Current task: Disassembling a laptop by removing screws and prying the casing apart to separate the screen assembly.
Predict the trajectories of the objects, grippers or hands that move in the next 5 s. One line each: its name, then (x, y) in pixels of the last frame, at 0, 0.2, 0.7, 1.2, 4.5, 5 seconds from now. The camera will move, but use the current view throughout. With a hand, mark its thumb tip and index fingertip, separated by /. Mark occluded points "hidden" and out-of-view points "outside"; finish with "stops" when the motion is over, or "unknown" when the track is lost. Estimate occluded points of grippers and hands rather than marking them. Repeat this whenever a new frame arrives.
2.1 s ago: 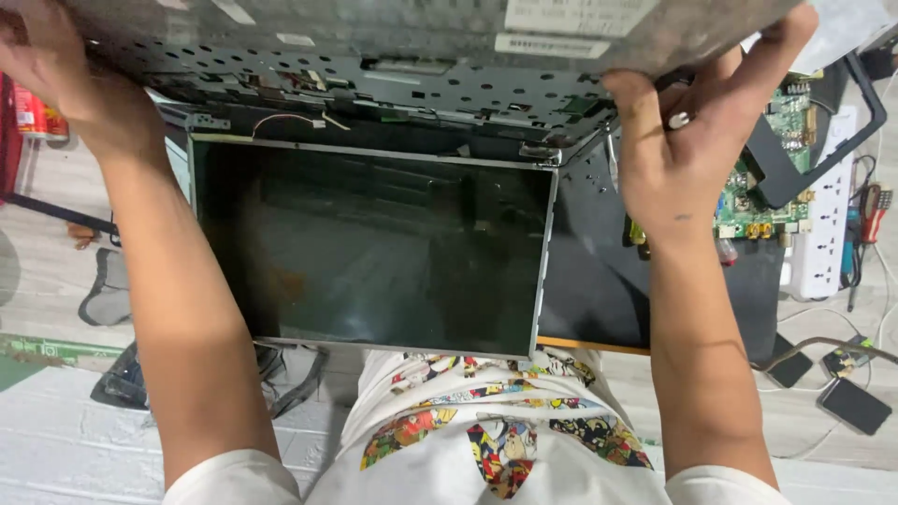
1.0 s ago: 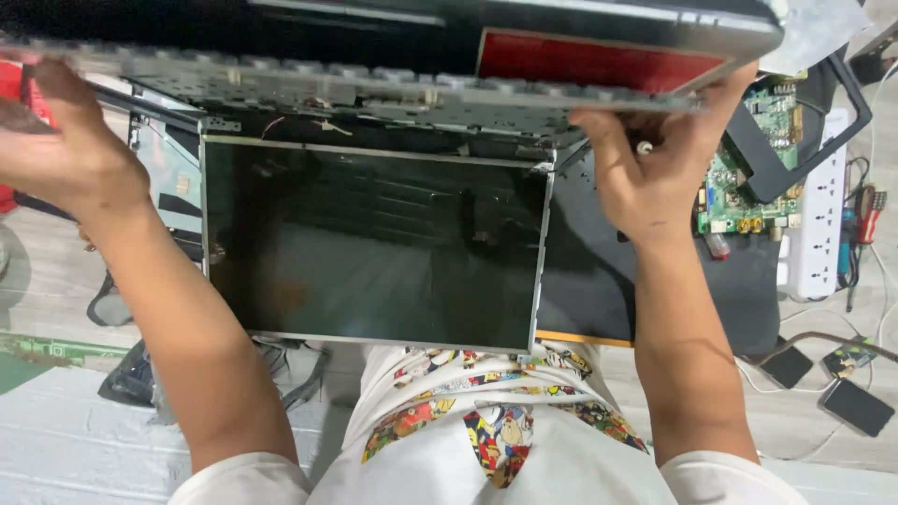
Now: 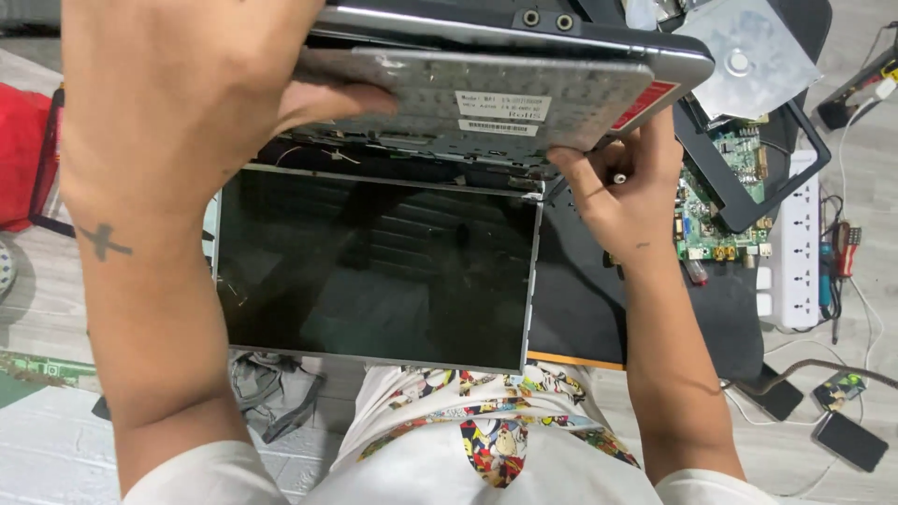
black laptop base with loose keyboard: (435, 87) (427, 87) (399, 139) (404, 183) hidden hidden
left hand: (388, 85)/outside (377, 70)/outside (408, 129)/(293, 80) (412, 175)/(313, 127) unknown
right hand: (563, 151)/(612, 91) (548, 178)/(589, 111) (565, 178)/(577, 156) (560, 190)/(561, 150) (638, 222)/(620, 190) (618, 221)/(632, 215)

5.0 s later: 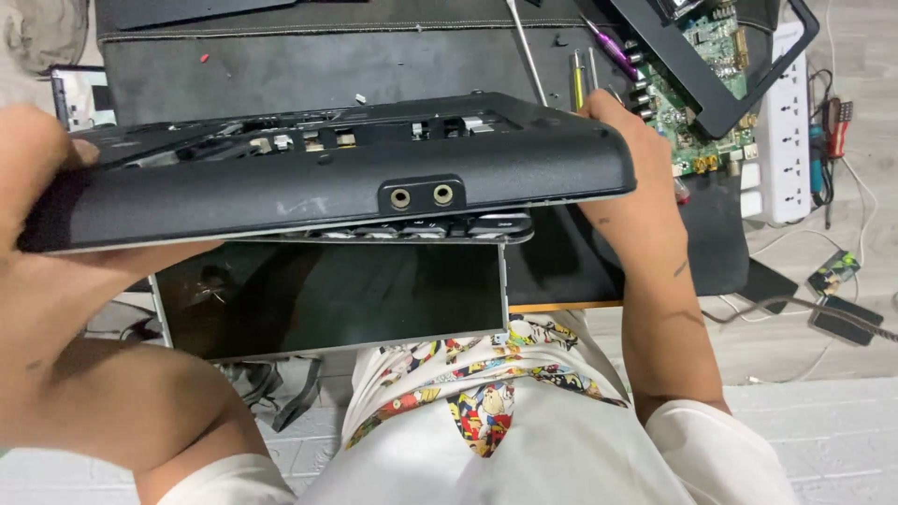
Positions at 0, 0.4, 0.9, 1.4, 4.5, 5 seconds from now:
black laptop base with loose keyboard: hidden hidden (320, 165) (322, 162) hidden (199, 172)
right hand: (568, 150)/(582, 140) (447, 326)/(434, 237) (481, 330)/(442, 254) (477, 330)/(441, 252) (486, 186)/(494, 172) (467, 170)/(463, 159)

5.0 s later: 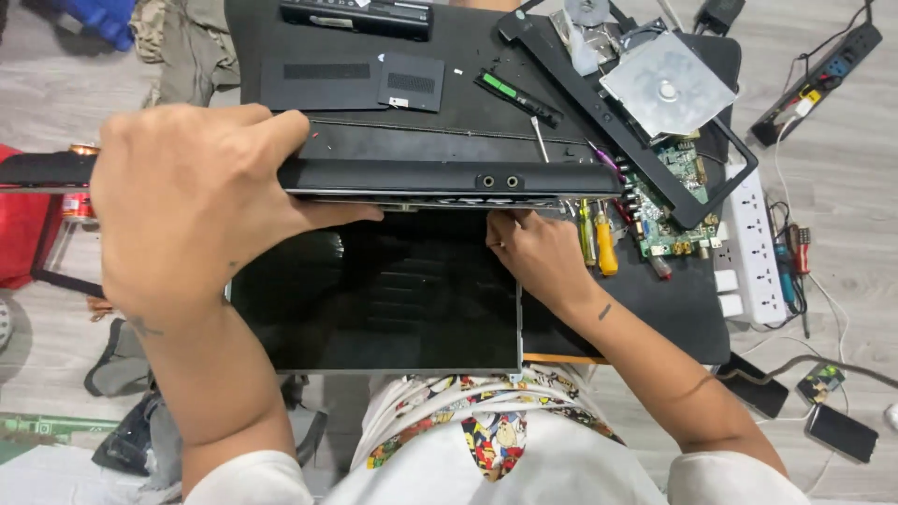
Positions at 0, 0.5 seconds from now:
right hand: (499, 227)/(498, 217) (509, 211)/(508, 214)

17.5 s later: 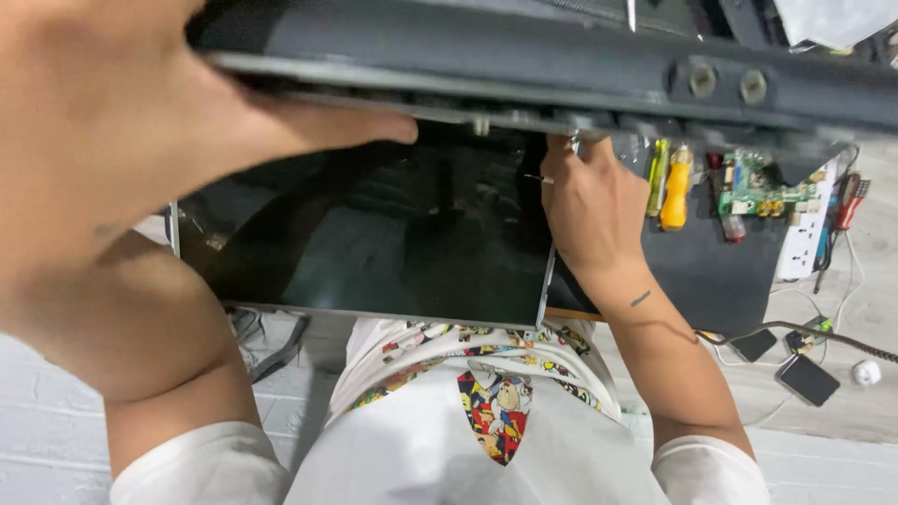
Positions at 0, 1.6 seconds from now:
small precision screwdriver with blue cap: (575, 143) (620, 191)
right hand: (557, 173)/(553, 154) (598, 199)/(597, 173)

